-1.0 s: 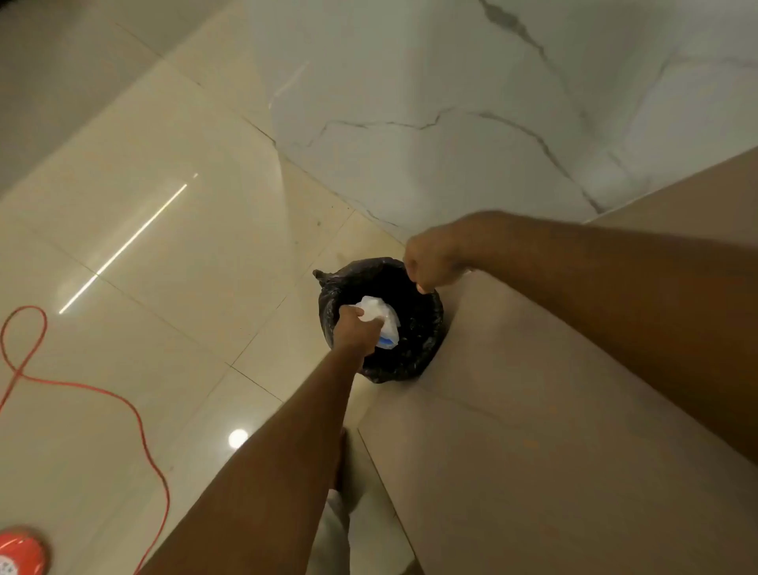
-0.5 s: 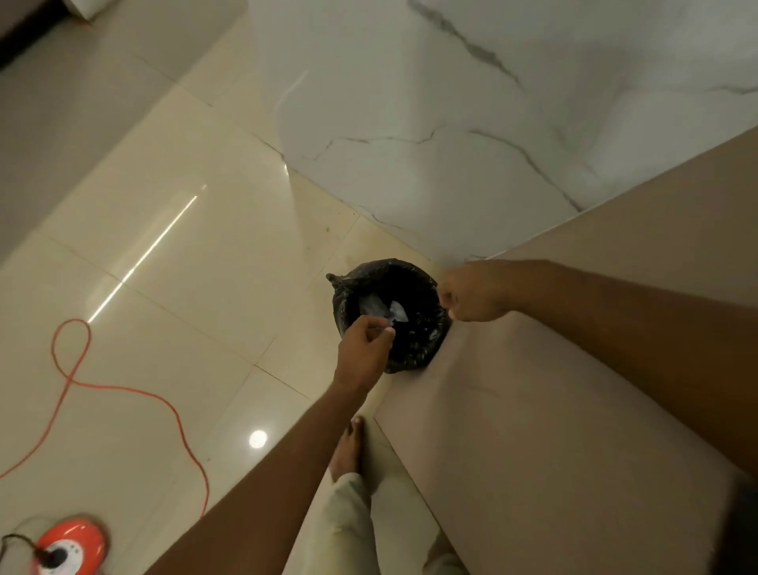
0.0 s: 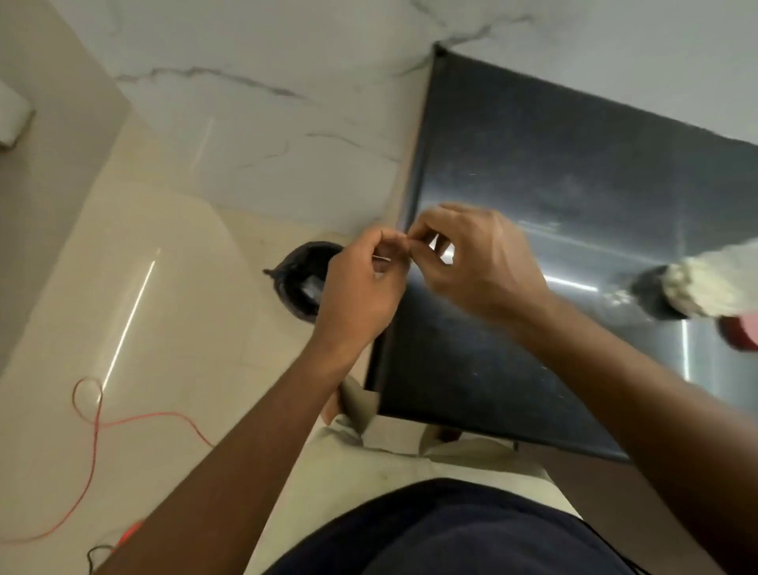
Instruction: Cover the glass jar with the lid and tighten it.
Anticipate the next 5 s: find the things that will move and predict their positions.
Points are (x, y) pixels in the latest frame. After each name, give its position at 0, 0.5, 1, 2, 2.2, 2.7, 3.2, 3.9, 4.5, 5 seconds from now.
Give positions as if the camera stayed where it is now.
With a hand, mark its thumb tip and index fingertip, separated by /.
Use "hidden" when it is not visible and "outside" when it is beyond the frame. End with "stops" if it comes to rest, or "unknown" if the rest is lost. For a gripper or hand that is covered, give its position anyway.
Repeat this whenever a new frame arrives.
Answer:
round pink lid: (741, 331) (741, 331) (726, 319) (753, 262) (755, 265) (753, 261) outside (757, 258) outside outside
left hand: (405, 250)/(409, 248) (737, 327)/(719, 282) outside outside outside outside outside outside outside outside/(754, 255)
right hand: (411, 241)/(415, 246) outside (757, 351)/outside outside outside outside outside outside outside outside

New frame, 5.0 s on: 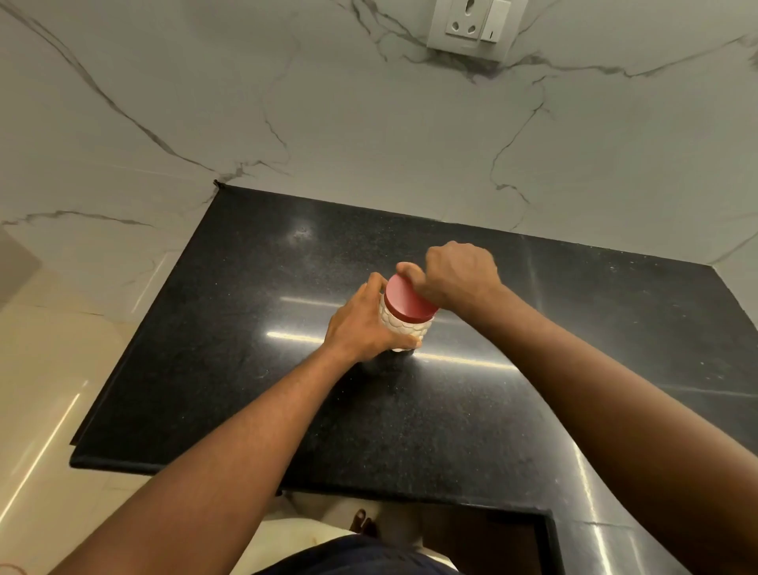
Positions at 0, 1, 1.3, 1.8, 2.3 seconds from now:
clear textured glass jar: (405, 322) (400, 321) (398, 319) (406, 318) (424, 306)
round pink lid: (411, 296) (408, 289) (409, 295) (415, 296) (431, 283)
left hand: (422, 343)/(392, 290) (430, 340)/(389, 298) (427, 339)/(389, 296) (428, 335)/(395, 295) (444, 323)/(410, 279)
right hand: (398, 263)/(443, 282) (380, 306)/(426, 280) (398, 322)/(397, 270) (397, 323)/(425, 265) (407, 307)/(456, 262)

